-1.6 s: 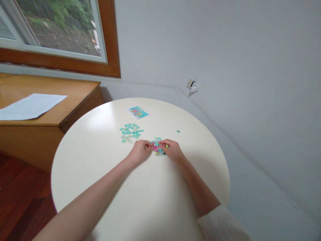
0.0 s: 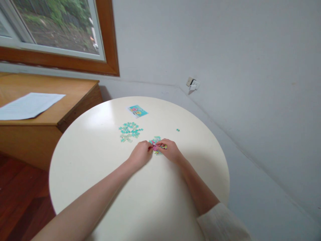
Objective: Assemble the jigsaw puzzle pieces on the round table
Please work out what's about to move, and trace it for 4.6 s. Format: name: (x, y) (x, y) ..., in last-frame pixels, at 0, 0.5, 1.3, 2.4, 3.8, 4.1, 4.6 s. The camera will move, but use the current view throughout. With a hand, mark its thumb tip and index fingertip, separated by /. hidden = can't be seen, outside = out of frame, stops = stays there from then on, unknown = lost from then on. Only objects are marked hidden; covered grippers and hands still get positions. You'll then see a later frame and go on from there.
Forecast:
small multicolored puzzle piece: (153, 146) (153, 146) (153, 147) (146, 144) (152, 143) (152, 145) (152, 149)
left hand: (151, 148)/(154, 151) (151, 149)/(153, 152) (151, 149)/(154, 151) (145, 133)/(151, 137) (153, 148)/(153, 144) (151, 148)/(153, 146) (150, 152)/(152, 152)

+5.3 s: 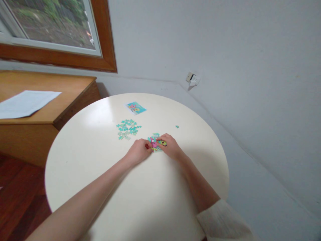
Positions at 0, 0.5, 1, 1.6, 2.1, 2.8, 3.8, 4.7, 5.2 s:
small teal puzzle piece: (177, 127) (177, 127) (177, 127) (177, 127) (177, 127) (177, 127) (175, 131) (178, 134) (178, 138)
left hand: (150, 149)/(153, 151) (150, 150)/(154, 151) (152, 152)/(154, 152) (151, 151)/(155, 150) (151, 151)/(154, 153) (150, 151)/(153, 155) (161, 155)/(162, 146) (150, 171)/(154, 159) (151, 171)/(155, 158)
right hand: (157, 143)/(155, 141) (157, 143)/(155, 141) (157, 143)/(154, 141) (157, 143)/(154, 141) (156, 143)/(154, 141) (166, 134)/(163, 135) (175, 131)/(173, 130) (176, 134)/(176, 132) (175, 137)/(176, 135)

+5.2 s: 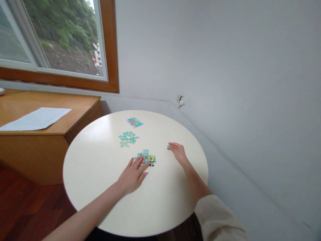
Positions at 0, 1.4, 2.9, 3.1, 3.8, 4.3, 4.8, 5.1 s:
small teal puzzle piece: (169, 147) (158, 156) (157, 158) stops
right hand: (167, 146)/(168, 145) (157, 156)/(159, 156) (158, 159)/(158, 158) stops

